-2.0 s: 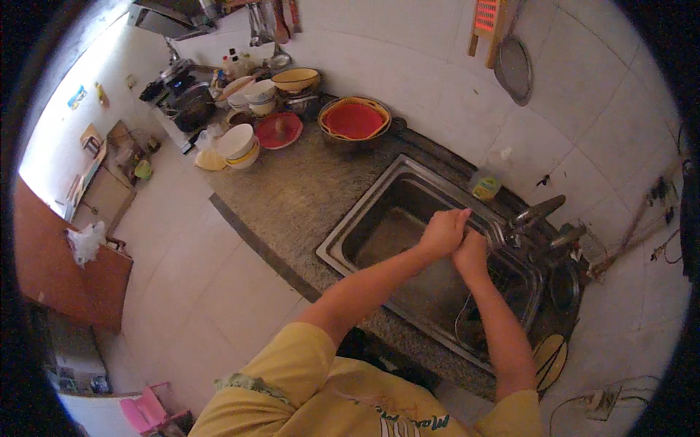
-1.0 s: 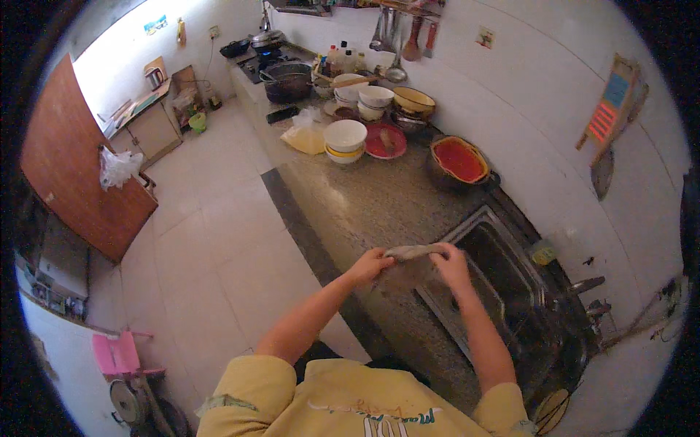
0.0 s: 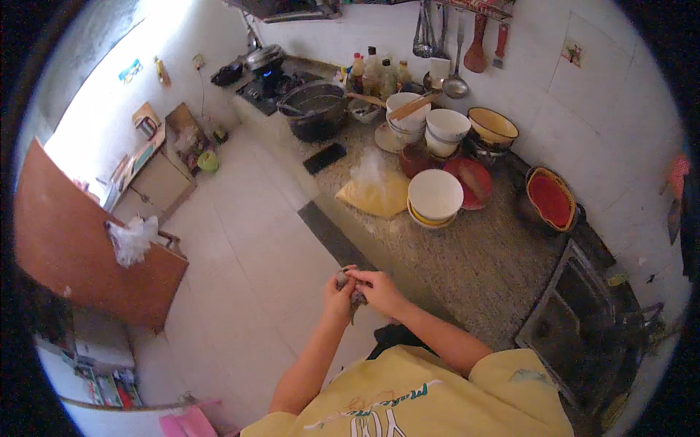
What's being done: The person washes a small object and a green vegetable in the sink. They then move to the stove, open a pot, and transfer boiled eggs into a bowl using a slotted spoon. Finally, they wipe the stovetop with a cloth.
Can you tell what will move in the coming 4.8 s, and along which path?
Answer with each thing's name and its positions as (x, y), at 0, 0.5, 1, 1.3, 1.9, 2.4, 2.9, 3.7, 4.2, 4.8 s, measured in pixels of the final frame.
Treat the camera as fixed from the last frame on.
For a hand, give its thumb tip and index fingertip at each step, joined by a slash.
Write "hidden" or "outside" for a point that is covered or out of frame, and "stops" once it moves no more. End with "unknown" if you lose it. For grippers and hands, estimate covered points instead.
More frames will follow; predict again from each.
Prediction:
grey cleaning cloth: (350, 292) (342, 230) (292, 196) (297, 192) (302, 200) (295, 209) (287, 209) (226, 187) (253, 105) (276, 106)
white ceramic bowl: (447, 125) (447, 125) (457, 131) (457, 130) (508, 189) (583, 293) (477, 214) (256, 146) (258, 120) (267, 101)
left hand: (354, 277)/(357, 270) (336, 225)/(338, 216) (290, 190)/(291, 188) (294, 185)/(296, 185) (299, 190)/(301, 188) (294, 200)/(295, 198) (282, 201)/(284, 200) (218, 181)/(228, 181) (255, 114)/(257, 106) (275, 120)/(281, 111)
right hand: (357, 286)/(350, 273) (419, 181)/(420, 178) (461, 143)/(465, 152) (468, 148)/(470, 150) (525, 216)/(522, 219) (570, 312)/(569, 304) (491, 237)/(495, 235) (272, 147)/(275, 149) (269, 124)/(273, 126) (269, 106)/(274, 107)

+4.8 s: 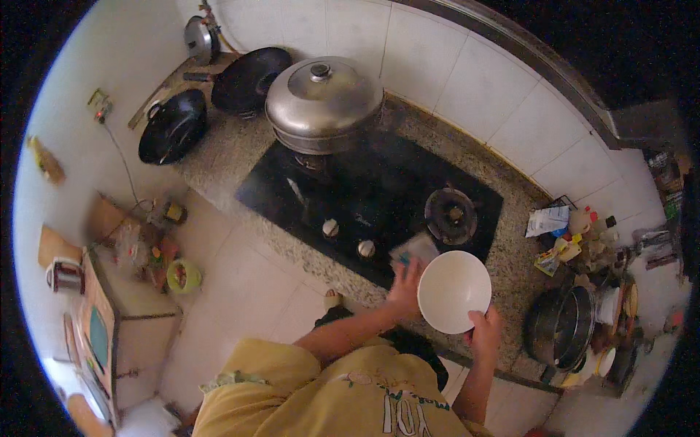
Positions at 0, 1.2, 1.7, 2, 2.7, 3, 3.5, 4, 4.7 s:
grey cleaning cloth: (413, 253) (424, 274) stops
white ceramic bowl: (454, 292) (291, 202) (304, 190) stops
metal slotted spoon: (651, 242) (651, 242) (651, 242) (651, 242) (651, 242) (648, 234) (654, 241) (656, 289) (434, 347)
left hand: (425, 291)/(429, 265) (274, 221)/(275, 203) (257, 208)/(252, 197) (327, 227)/(332, 222) (457, 326)/(455, 324) (426, 354)/(420, 350) (435, 366)/(434, 360) (438, 357)/(437, 351) (387, 352)/(392, 346)
right hand: (473, 311)/(473, 305) (315, 219)/(325, 204) (349, 240)/(346, 238) (494, 294)/(486, 294) (644, 248)/(643, 247) (639, 225)/(642, 227) (652, 221)/(656, 223) (641, 275)/(641, 271) (464, 328)/(459, 327)

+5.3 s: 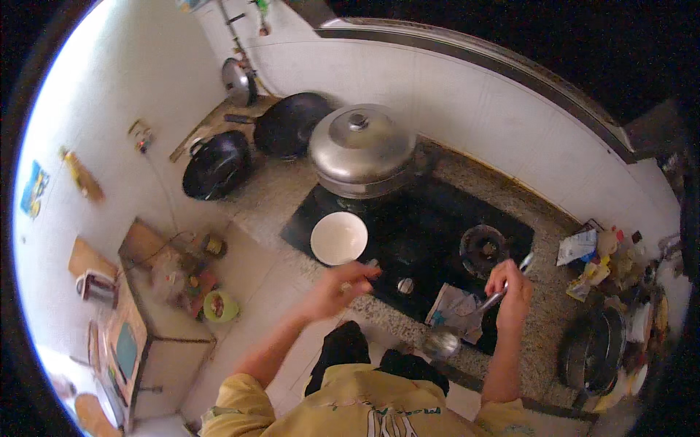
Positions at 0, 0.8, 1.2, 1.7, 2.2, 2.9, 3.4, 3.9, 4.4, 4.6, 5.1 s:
metal slotted spoon: (478, 309) (430, 217) (424, 213) (516, 257) (624, 405) (609, 415) outside (554, 374) (360, 154) (357, 166) (345, 173)
steel steamer tier with domed lid: (362, 145) (370, 156) (368, 152) (443, 161) (619, 319) (616, 349) stops
brown egg: hidden hidden hidden hidden hidden hidden (351, 179) (351, 179) (351, 179) (351, 179) (341, 169)
brown egg: hidden hidden hidden hidden hidden hidden (371, 179) (371, 179) (371, 179) (371, 179) (352, 183)
left hand: (369, 286)/(375, 271) (322, 118)/(323, 131) (319, 116)/(316, 124) (374, 93)/(370, 106) (593, 233)/(588, 245) (612, 284)/(606, 290) (604, 301)/(600, 296) (444, 315)/(444, 316) (310, 273)/(315, 274) (300, 262)/(304, 262) (321, 262)/(325, 259)
right hand: (512, 262)/(498, 283) (443, 176)/(446, 191) (441, 172)/(445, 185) (536, 207)/(535, 224) (643, 363)/(639, 369) (624, 387)/(618, 395) unknown

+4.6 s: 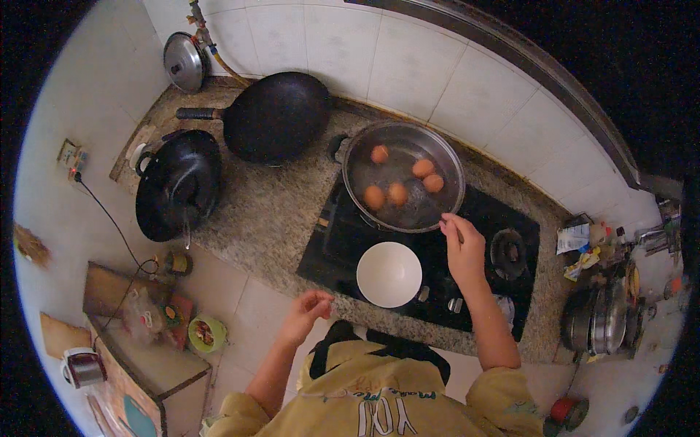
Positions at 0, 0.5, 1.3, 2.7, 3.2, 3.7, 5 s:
white ceramic bowl: (389, 274) (389, 274) (332, 234) (311, 184) (312, 163) (330, 150) (310, 163)
metal slotted spoon: (431, 205) (404, 208) (401, 194) (404, 196) (405, 184) (407, 181) (424, 162)
brown egg: (374, 197) (360, 181) (360, 174) (360, 165) (358, 160) (358, 159) (295, 169)
brown egg: (397, 193) (374, 196) (374, 188) (370, 184) (376, 173) (376, 171) (319, 175)
left hand: (327, 302)/(330, 300) (350, 295)/(348, 286) (310, 257)/(308, 242) (283, 196)/(284, 190) (285, 166)/(283, 165) (316, 135)/(310, 135) (278, 179)/(282, 186)
right hand: (449, 222)/(447, 216) (436, 219)/(425, 217) (436, 206)/(426, 202) (440, 204)/(429, 200) (449, 195)/(438, 191) (448, 186)/(437, 183) (443, 170)/(436, 169)

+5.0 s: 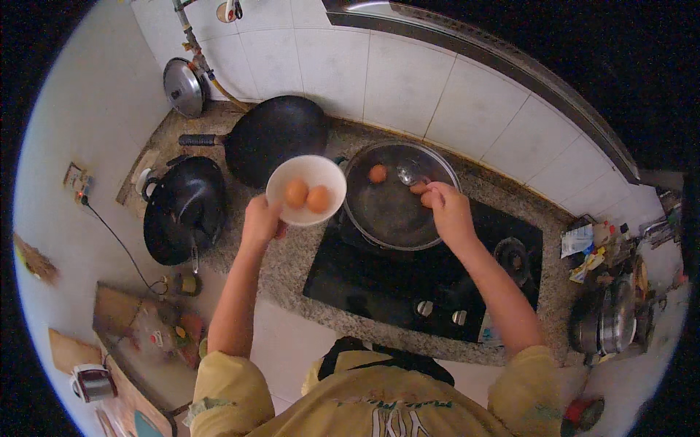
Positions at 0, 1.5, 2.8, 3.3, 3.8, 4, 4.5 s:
white ceramic bowl: (306, 190) (321, 240) (325, 259) (330, 260) (342, 261) (339, 263) (345, 261)
metal slotted spoon: (418, 181) (372, 251) (450, 217) (433, 235) (431, 238) (427, 238) (376, 266)
brown egg: (295, 193) (311, 240) (317, 255) (320, 257) (332, 256) (330, 262) hidden
brown egg: (318, 199) hidden (331, 273) (335, 273) (347, 274) stops
brown egg: (377, 174) (330, 246) (336, 253) (341, 254) (353, 254) (351, 256) hidden
brown egg: (428, 199) (428, 199) (428, 212) (401, 236) (397, 232) (389, 229) (333, 262)
left hand: (279, 205)/(283, 211) (294, 251)/(299, 250) (299, 271)/(302, 269) (304, 274)/(307, 272) (316, 274)/(318, 276) (314, 278)/(317, 278) (317, 272)/(319, 275)
right hand: (437, 188)/(430, 187) (416, 241)/(404, 246) (468, 234)/(463, 228) (473, 243)/(464, 242) (480, 234)/(469, 239) (482, 232)/(469, 236) (413, 262)/(403, 267)

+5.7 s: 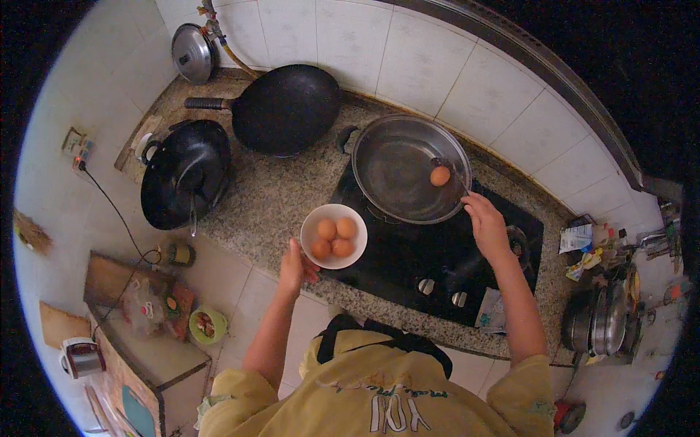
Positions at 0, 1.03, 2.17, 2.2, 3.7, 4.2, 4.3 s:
metal slotted spoon: (456, 184) (432, 214) (349, 233) (349, 233) (369, 253) (373, 257) (375, 258)
brown egg: (440, 176) (398, 204) (315, 229) stops
left hand: (291, 239)/(313, 262) (299, 243)/(315, 262) (302, 245)/(320, 267) (302, 246)/(320, 267) (306, 253)/(317, 267) (304, 265)/(315, 274) (317, 275)/(326, 283)
right hand: (470, 207)/(466, 200) (481, 209)/(470, 213) (378, 249)/(371, 249) (375, 254)/(369, 251) (396, 301)/(385, 291) (403, 303)/(393, 295) (419, 305)/(411, 296)

